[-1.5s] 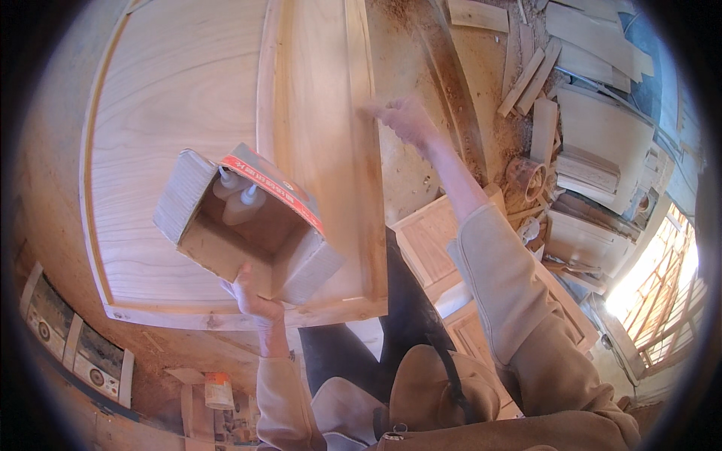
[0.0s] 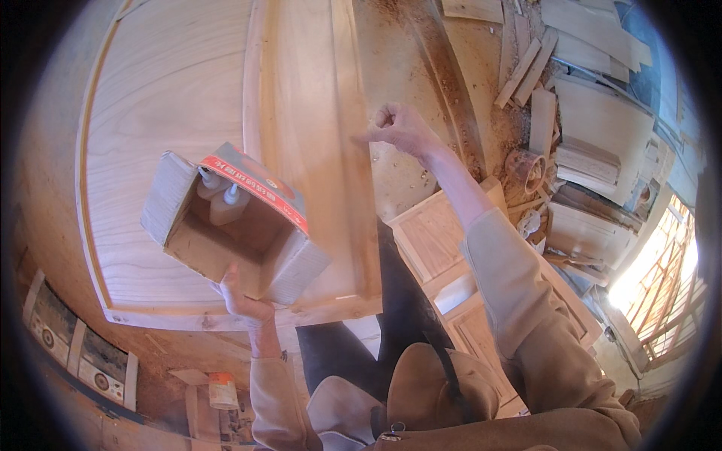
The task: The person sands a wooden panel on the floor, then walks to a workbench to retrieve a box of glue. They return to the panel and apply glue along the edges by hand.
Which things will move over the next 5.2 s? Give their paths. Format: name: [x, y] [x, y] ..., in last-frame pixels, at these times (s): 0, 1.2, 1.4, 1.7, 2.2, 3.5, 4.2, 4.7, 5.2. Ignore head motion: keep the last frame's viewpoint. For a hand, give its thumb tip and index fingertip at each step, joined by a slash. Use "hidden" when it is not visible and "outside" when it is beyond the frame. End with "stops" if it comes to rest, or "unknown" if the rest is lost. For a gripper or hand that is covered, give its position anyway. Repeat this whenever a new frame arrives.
open cardboard box with red stripe: [235, 228] [233, 224] [235, 219] [232, 215] [225, 208] [230, 224] stops
small plastic glue bottle: [228, 206] [227, 203] [230, 198] [239, 195] [223, 214] [403, 194] [403, 183] [398, 172] [395, 154]
left hand: [219, 274]/[222, 257] [221, 270]/[222, 253] [230, 264]/[226, 249] [243, 256]/[236, 238] [255, 255]/[239, 242] [220, 267]/[222, 251] stops
right hand: [357, 143]/[382, 134] [365, 185]/[389, 170] [374, 193]/[395, 181] [275, 249]/[276, 208] [242, 234]/[243, 209] [398, 189]/[400, 184] [399, 174]/[397, 175] [397, 163]/[395, 161] [396, 146]/[395, 145]

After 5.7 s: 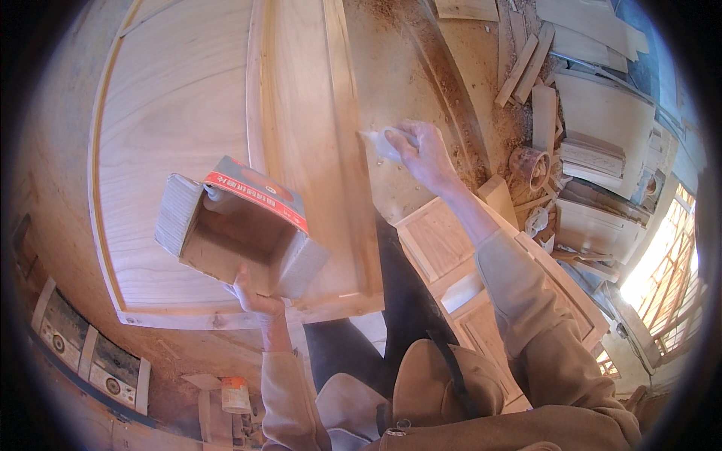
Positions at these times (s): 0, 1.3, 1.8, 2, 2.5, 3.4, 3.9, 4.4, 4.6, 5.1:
open cardboard box with red stripe: [241, 231] [241, 232] [238, 231] [238, 231] [237, 230] [242, 220] [234, 212] [233, 213] [233, 216] [243, 220]
small plastic glue bottle: [389, 144] [388, 122] [393, 150] [394, 159] [395, 152] [270, 239] [218, 214] [221, 210] stops
left hand: [239, 277]/[236, 258] [233, 275]/[232, 260] [228, 274]/[233, 258] [229, 274]/[231, 258] [229, 274]/[233, 257] [254, 258]/[248, 247] [249, 255]/[253, 244] [251, 256]/[247, 241] [246, 258]/[246, 240] [240, 263]/[241, 246]
right hand: [391, 135]/[395, 144] [387, 110]/[387, 115] [393, 141]/[397, 148] [395, 151]/[399, 156] [394, 144]/[399, 150] [280, 251]/[277, 226] [250, 239]/[245, 224] [250, 240]/[248, 230] [251, 240]/[248, 231] [365, 189]/[367, 193]

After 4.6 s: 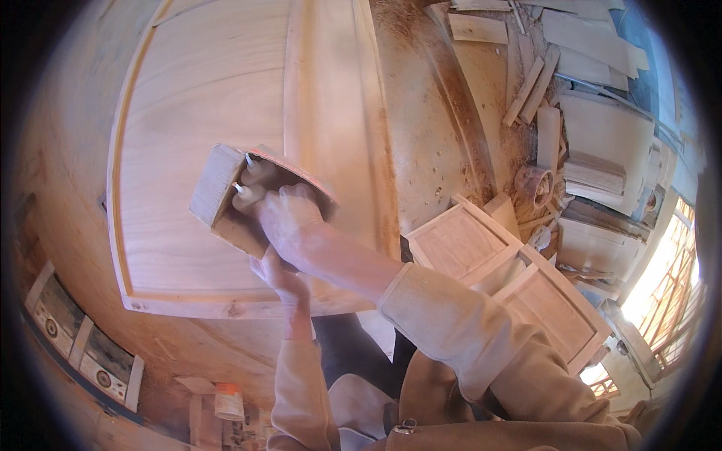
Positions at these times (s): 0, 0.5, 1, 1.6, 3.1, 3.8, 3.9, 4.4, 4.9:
open cardboard box with red stripe: [259, 207] [267, 214] [267, 218] [266, 218] [260, 205] [273, 202] [271, 202] [364, 172] [440, 158]
small plastic glue bottle: [248, 200] [251, 201] [250, 201] [250, 202] [252, 197] [266, 199] [260, 198] [350, 142] [434, 136]
left hand: [270, 249]/[269, 233] [261, 255]/[262, 239] [259, 254]/[256, 239] [260, 257]/[262, 240] [272, 248]/[271, 231] [278, 242]/[277, 229] [274, 238]/[277, 226] [363, 204]/[345, 189] [435, 198]/[428, 182]
right hand: [279, 229]/[276, 220] [392, 187]/[393, 191] [397, 173]/[400, 178] [388, 151]/[395, 158] [273, 243]/[277, 227] [295, 236]/[293, 226] [284, 233]/[280, 222] [389, 140]/[376, 153] [421, 137]/[412, 148]

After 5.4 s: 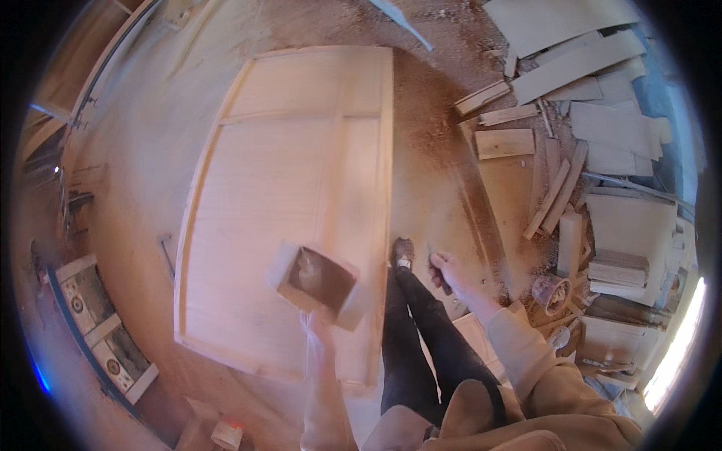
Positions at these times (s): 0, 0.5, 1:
open cardboard box with red stripe: [318, 285] [291, 267] [273, 273]
small plastic glue bottle: [309, 276] [287, 266] [270, 268]
small dark-handled blade tool: [438, 272] [431, 251] [411, 189]
left hand: [312, 316]/[310, 311] [299, 290]/[301, 293] [293, 290]/[273, 288]
right hand: [433, 255]/[432, 267] [426, 250]/[429, 260] [410, 191]/[412, 193]

